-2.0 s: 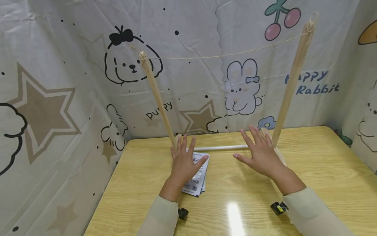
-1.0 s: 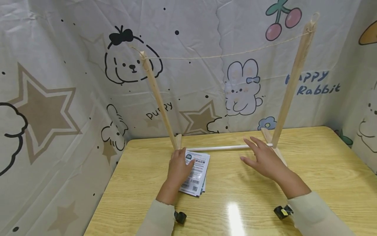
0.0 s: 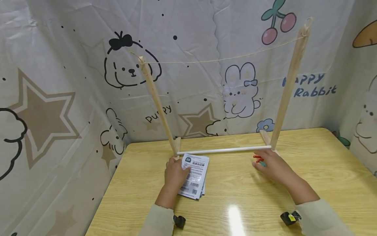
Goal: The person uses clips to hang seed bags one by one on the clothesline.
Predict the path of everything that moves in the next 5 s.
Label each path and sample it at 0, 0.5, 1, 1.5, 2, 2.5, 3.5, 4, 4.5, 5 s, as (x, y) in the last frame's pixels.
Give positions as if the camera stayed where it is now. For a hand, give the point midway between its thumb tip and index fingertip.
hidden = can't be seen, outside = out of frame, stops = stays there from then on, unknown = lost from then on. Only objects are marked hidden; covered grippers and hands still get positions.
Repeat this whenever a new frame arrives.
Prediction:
white seed packet: (193, 176) (193, 178) (193, 179) (193, 178) (191, 177) (190, 176) (187, 173) (186, 172) stops
left hand: (186, 164) (185, 165) (186, 168) (184, 167) (182, 167) (181, 167) (178, 165) (177, 164) (177, 163) (178, 161)
right hand: (251, 157) (252, 162) (253, 166) (255, 167) (256, 168) (257, 170) (255, 164) (252, 162) (251, 160) (249, 158)

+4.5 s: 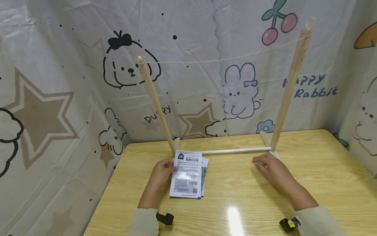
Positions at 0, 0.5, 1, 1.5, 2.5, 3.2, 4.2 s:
white seed packet: (187, 174) (188, 173) (188, 170) (187, 168) (186, 163) (186, 159) (185, 154)
left hand: (177, 165) (178, 163) (177, 161) (177, 160) (175, 155) (176, 152) (174, 147)
right hand: (251, 162) (249, 160) (250, 160) (250, 159) (252, 157) (254, 156) (252, 151)

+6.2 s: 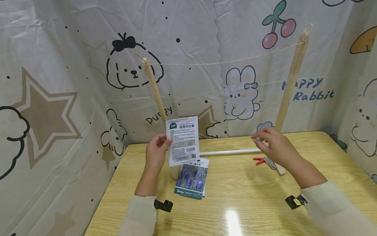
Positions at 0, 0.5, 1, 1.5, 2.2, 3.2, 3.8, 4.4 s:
white seed packet: (183, 141) (181, 137) (181, 134) (179, 130) (178, 127) (178, 120) (178, 116) (177, 114)
light blue clip: (259, 139) (257, 136) (256, 133) (255, 130) hidden hidden hidden hidden
left hand: (171, 137) (169, 133) (168, 131) (167, 127) (166, 124) (165, 118) (165, 114) (164, 111)
right hand: (251, 140) (248, 137) (248, 135) (247, 131) (242, 126) (237, 120) (234, 115) (229, 111)

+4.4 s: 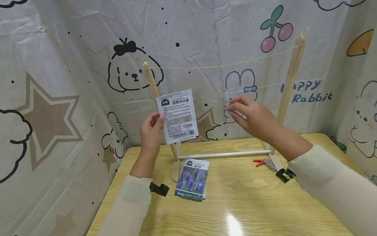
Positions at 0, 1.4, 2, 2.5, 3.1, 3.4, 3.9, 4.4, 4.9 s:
white seed packet: (177, 117) (176, 110) (177, 109) (176, 108) stops
light blue clip: hidden (227, 99) (222, 90) (216, 82) (206, 71) (199, 65) (192, 59) (187, 62) (183, 61)
left hand: (164, 114) (161, 109) (162, 108) (162, 107) (161, 105) stops
right hand: (228, 113) (226, 97) (219, 87) (215, 78) (208, 67) (202, 63) (195, 59) (187, 58) (182, 56)

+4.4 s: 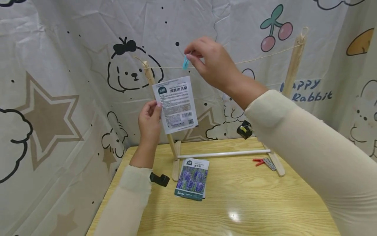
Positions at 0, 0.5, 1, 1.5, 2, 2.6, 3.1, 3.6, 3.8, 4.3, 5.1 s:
light blue clip: (186, 62) (183, 61) (183, 60) (179, 66) (176, 70) (173, 73) (170, 74) stops
right hand: (187, 57) (182, 55) (182, 53) (178, 60) (174, 65) (170, 66) (167, 68) stops

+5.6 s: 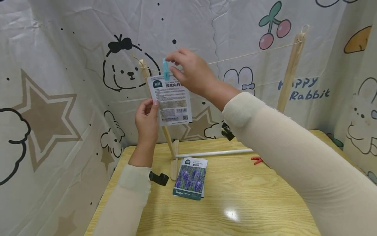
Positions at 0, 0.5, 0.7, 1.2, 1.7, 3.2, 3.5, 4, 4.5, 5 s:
left hand: (157, 101) (154, 102) (154, 104) (153, 107) (155, 109) (164, 116) (166, 118) (167, 120) (168, 123) (169, 126)
right hand: (169, 66) (177, 67) (180, 68) (185, 74) (191, 78) (209, 91) (211, 94) (213, 101) (218, 105) (221, 110)

